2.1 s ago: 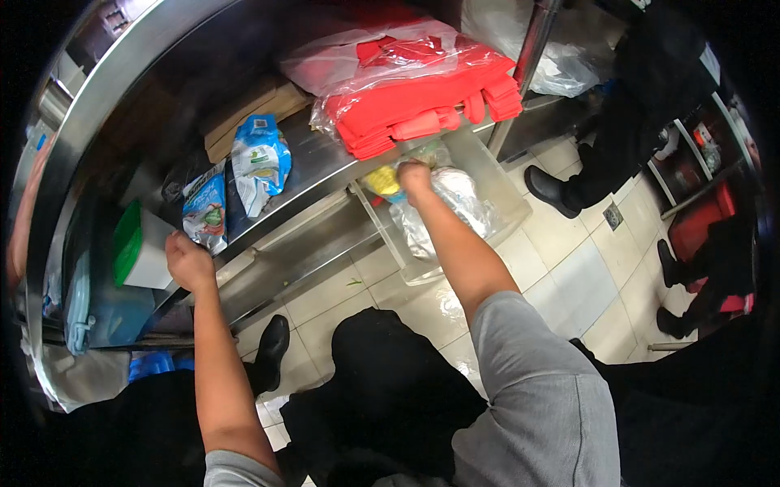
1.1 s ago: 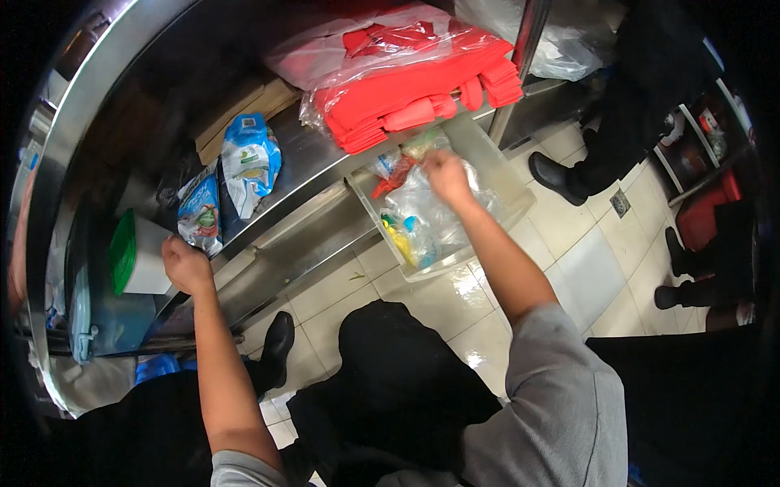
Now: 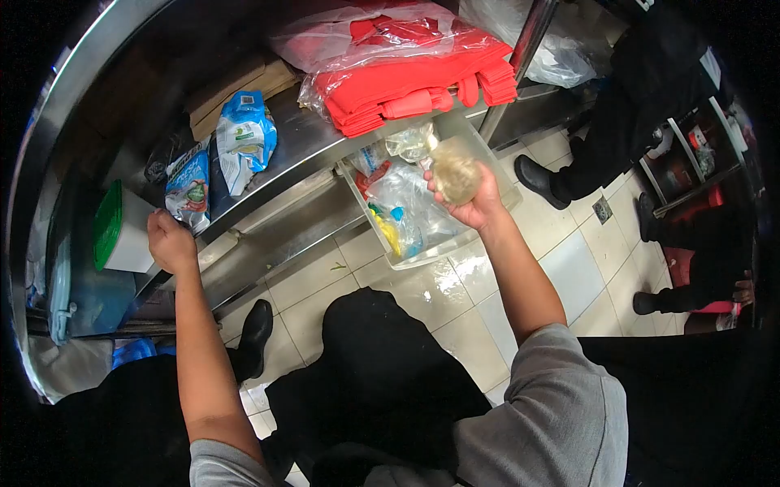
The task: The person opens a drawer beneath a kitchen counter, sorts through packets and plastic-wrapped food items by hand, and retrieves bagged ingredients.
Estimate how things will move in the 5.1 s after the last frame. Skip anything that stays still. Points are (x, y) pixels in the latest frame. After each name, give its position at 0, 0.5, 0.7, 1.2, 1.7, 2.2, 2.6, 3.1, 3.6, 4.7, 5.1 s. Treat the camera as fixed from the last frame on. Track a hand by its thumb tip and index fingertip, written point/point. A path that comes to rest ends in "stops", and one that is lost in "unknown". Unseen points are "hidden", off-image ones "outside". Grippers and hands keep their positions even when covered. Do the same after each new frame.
clear bag of beige food: (453, 174) (416, 227) stops
clear bag of green food: hidden (415, 134) (405, 133) (409, 144) (413, 140) (418, 136) (418, 136) (418, 136) (409, 144) (393, 149) (398, 144)
right hand: (460, 159)/(430, 161) (416, 158)/(432, 146) (406, 134)/(424, 117) (424, 130)/(428, 127) (387, 142)/(388, 138) (447, 149)/(445, 148) (403, 141)/(405, 140) (373, 127)/(381, 120) (417, 141)/(416, 139) (395, 147)/(402, 147) (440, 175)/(452, 174)

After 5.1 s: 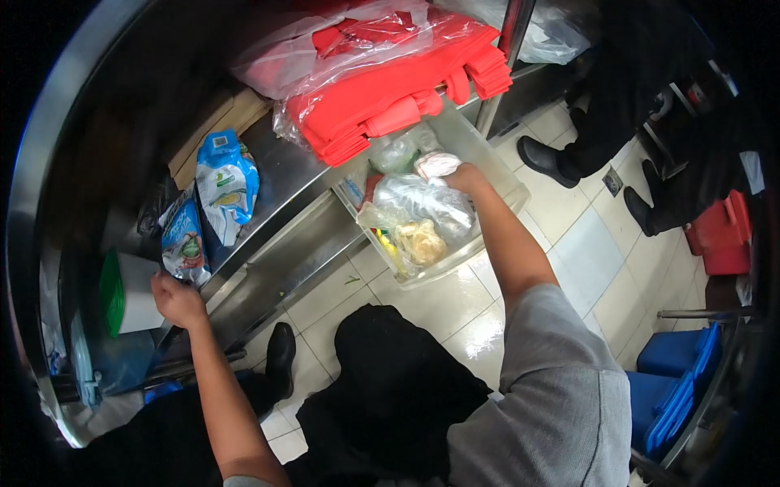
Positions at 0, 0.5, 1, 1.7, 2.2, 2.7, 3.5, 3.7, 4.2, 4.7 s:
clear bag of beige food: (422, 243) (422, 243) (422, 243) (422, 243) (433, 236) (453, 205) (483, 216) (467, 220) (433, 263) (416, 263)
large silvery plastic bag: (422, 203) (422, 203) (422, 203) (399, 171) (386, 208) stops
clear bag of pinkish food: (436, 164) (435, 164) (432, 160) (425, 159) stops
right hand: (442, 177)/(454, 173) (449, 173)/(449, 165) (449, 189)/(454, 164) (418, 139)/(429, 125) (449, 244)/(461, 218) (470, 194)/(447, 184) (468, 190)/(456, 209) (444, 212)/(452, 226) (420, 263)/(435, 269) (401, 261)/(415, 271)

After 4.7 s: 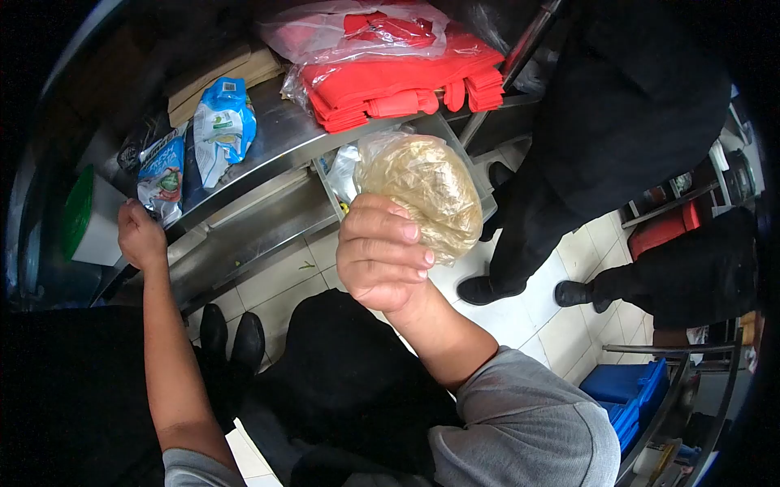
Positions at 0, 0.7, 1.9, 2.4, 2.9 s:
clear bag of beige food: (422, 192) (475, 193) (475, 216) (574, 368) (428, 279)
right hand: (396, 205)/(407, 215) (474, 185)/(460, 180) (441, 255)/(451, 202) (444, 304)/(448, 232) (392, 301)/(402, 246)

